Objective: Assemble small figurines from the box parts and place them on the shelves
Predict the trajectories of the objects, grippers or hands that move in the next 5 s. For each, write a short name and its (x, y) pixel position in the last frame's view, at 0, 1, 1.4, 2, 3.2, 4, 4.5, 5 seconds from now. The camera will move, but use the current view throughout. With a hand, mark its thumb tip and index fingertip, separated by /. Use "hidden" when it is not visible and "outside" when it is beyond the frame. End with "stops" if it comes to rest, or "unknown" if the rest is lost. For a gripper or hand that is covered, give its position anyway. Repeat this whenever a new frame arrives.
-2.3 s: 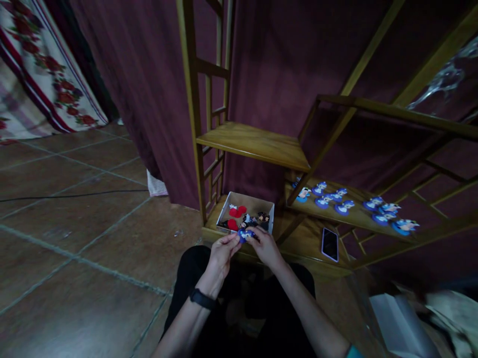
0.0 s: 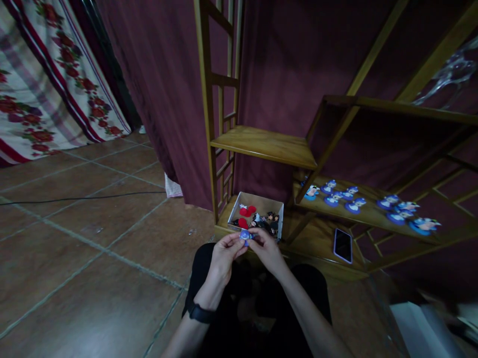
purple and white figurine with round base: (246, 236) (243, 236) (243, 237) (241, 238) (243, 237) (251, 241) stops
right hand: (250, 242)/(247, 233) (249, 243)/(249, 229) (250, 244)/(249, 230) (250, 244)/(248, 233) (250, 241)/(246, 236) (248, 247)/(248, 239) stops

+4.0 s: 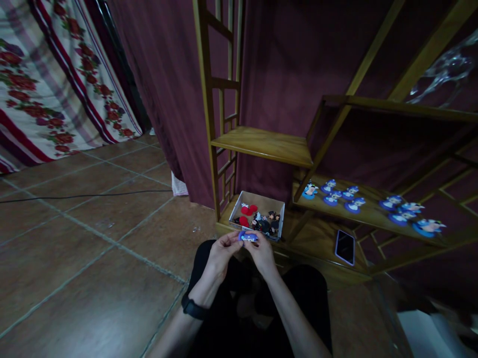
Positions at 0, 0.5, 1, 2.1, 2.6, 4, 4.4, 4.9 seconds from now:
left hand: (243, 243)/(240, 234) (241, 243)/(241, 239) (243, 243)/(242, 239) (243, 239)/(244, 238) (242, 239)/(245, 238) (244, 245)/(246, 237) (243, 242)/(244, 240) (249, 247)/(249, 241)
right hand: (245, 242)/(246, 234) (246, 242)/(245, 239) (249, 242)/(247, 237) (251, 243)/(249, 238) stops

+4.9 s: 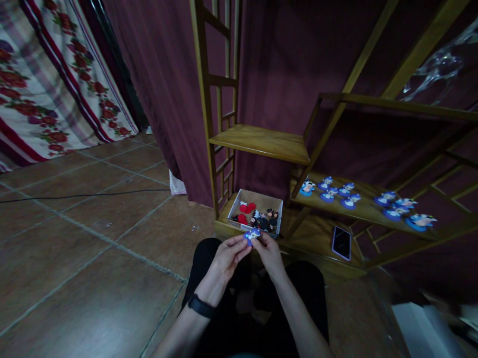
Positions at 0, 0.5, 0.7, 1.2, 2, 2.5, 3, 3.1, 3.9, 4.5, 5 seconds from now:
purple and white figurine with round base: (252, 236) (249, 232) (247, 232) (252, 231) (262, 235) (265, 235) (258, 231) (258, 230) (256, 232) (260, 237) (255, 232)
left hand: (248, 243)/(248, 237) (246, 240)/(245, 233) (245, 240)/(245, 232) (252, 242)/(248, 228) (260, 245)/(257, 228) (261, 247)/(257, 229) (261, 243)/(258, 229) (261, 242)/(258, 228) (260, 243)/(255, 229) (257, 245)/(254, 228) (260, 241)/(257, 229)
right hand: (253, 239)/(251, 233) (255, 237)/(253, 229) (255, 238)/(253, 230) (256, 239)/(256, 230) (263, 240)/(265, 233) (265, 240)/(266, 232) (266, 239)/(264, 230) (266, 238)/(263, 230) (263, 239)/(261, 230) (264, 243)/(263, 232) (263, 239)/(261, 228)

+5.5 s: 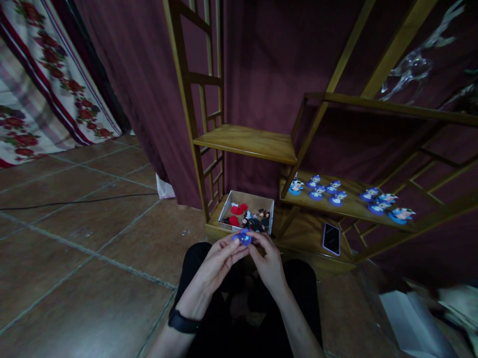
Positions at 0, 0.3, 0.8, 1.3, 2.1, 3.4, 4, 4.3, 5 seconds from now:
purple and white figurine with round base: (243, 239) (243, 238) (243, 240) (243, 240) (247, 240) (248, 234) (249, 237) (250, 233) (254, 238)
left hand: (240, 242)/(246, 233) (240, 242)/(245, 233) (244, 244)/(247, 236) (239, 242)/(242, 241) (243, 245)/(243, 240) (244, 243)/(246, 239) (244, 239)/(248, 243) (247, 241)/(249, 239) (253, 244)/(251, 235)
right hand: (252, 247)/(247, 235) (252, 248)/(248, 236) (251, 247)/(248, 237) (248, 246)/(247, 238) (250, 244)/(247, 237) (255, 242)/(253, 234) (258, 240)/(254, 236) (260, 240)/(255, 234) (258, 244)/(258, 234)

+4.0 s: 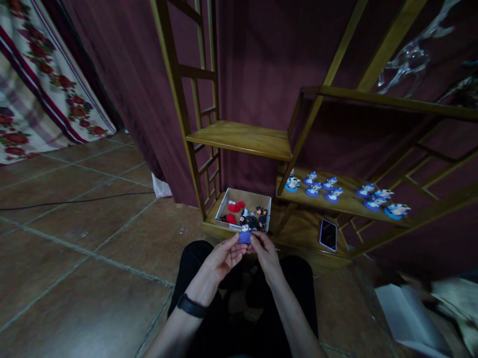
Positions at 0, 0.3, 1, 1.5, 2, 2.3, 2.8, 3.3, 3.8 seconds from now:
purple and white figurine with round base: (244, 235) (246, 231) (250, 236) (254, 236) (255, 234) (255, 235) (260, 238) (267, 241) (270, 242)
left hand: (240, 237)/(244, 241) (242, 239)/(245, 237) (248, 242)/(246, 233) (251, 242)/(249, 233) (252, 240)/(248, 232) (252, 240)/(250, 232) (257, 244)/(255, 235) (263, 245)/(261, 236) (263, 243)/(264, 237)
right hand: (253, 238)/(250, 234) (255, 237)/(251, 232) (253, 242)/(253, 232) (259, 240)/(257, 231) (258, 241)/(257, 230) (259, 242)/(258, 230) (265, 243)/(264, 233) (271, 248)/(271, 233) (274, 246)/(272, 235)

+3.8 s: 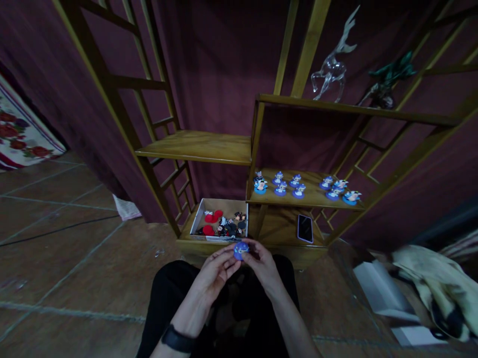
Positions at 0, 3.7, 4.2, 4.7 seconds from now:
purple and white figurine with round base: (240, 251) (318, 191) (317, 195) (317, 195)
right hand: (243, 255)/(242, 242) (320, 195)/(322, 182) (278, 235)/(275, 234) (235, 229)/(229, 229)

